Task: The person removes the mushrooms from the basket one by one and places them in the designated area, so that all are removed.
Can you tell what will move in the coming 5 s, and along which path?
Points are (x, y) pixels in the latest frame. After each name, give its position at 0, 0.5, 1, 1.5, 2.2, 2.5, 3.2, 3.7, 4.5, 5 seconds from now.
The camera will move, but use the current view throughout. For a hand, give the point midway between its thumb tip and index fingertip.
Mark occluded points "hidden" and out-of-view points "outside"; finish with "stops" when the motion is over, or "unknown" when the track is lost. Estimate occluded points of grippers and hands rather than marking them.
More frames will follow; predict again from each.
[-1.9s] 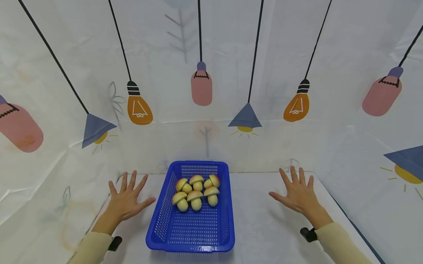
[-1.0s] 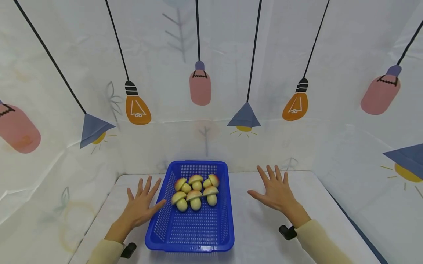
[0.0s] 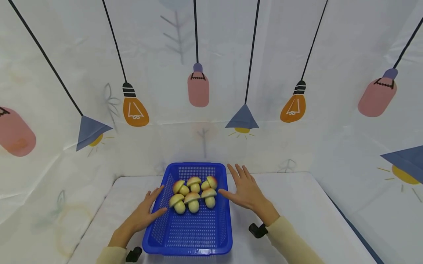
right hand: (225, 179) (210, 178) (196, 179) (188, 181) (178, 189) (174, 195) (174, 200) stops

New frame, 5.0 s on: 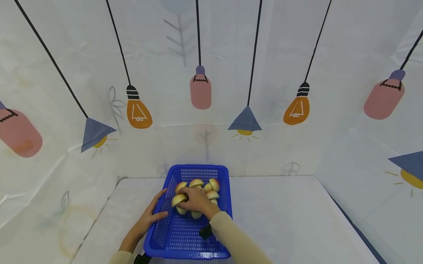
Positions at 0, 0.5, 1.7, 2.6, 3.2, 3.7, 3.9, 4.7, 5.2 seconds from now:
toy mushroom with cream stem and orange-tinted cap: (180, 203) (182, 202) (200, 186) (223, 176) (237, 175) (244, 182) (244, 184) (247, 192) (248, 193)
right hand: (176, 202) (179, 201) (200, 183) (223, 174) (238, 173) (245, 180) (246, 183) (249, 190) (250, 191)

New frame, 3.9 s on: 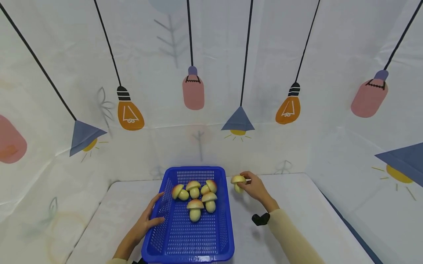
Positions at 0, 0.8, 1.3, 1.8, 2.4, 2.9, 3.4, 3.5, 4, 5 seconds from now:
toy mushroom with cream stem and orange-tinted cap: (239, 183) (241, 192) stops
right hand: (240, 182) (243, 189) (244, 190) (244, 190) (245, 190) (245, 189) (246, 183) (246, 179) (238, 169) (204, 175)

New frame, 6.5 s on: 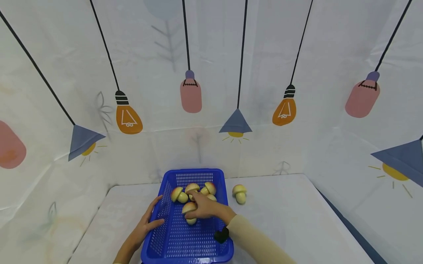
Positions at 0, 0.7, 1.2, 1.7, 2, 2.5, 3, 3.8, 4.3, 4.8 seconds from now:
toy mushroom with cream stem and orange-tinted cap: (190, 213) (189, 215) (190, 217) (190, 218) (190, 217) (191, 213) (193, 205) (204, 192) (216, 183) (230, 180)
right hand: (185, 207) (183, 213) (185, 216) (186, 220) (186, 219) (186, 214) (188, 204) (200, 189) (215, 180) (231, 177)

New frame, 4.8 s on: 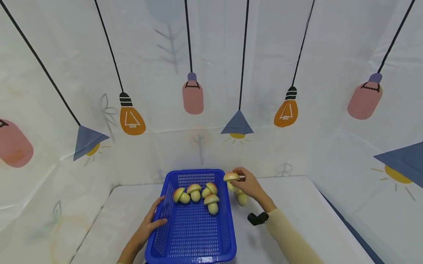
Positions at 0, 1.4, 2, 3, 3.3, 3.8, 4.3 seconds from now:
toy mushroom with cream stem and orange-tinted cap: (232, 181) (257, 188) (257, 195) stops
right hand: (232, 178) (258, 186) (259, 192) (258, 193) unknown

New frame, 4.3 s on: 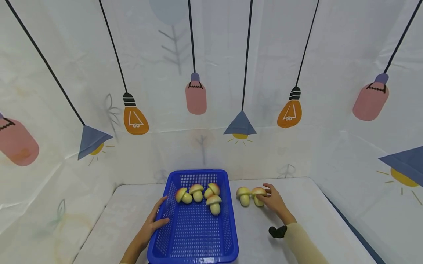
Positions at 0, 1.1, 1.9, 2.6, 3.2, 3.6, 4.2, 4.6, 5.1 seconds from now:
right hand: (262, 192) (261, 178) (240, 168) (222, 170) (212, 176) (207, 182) (204, 190) (203, 197) (206, 205)

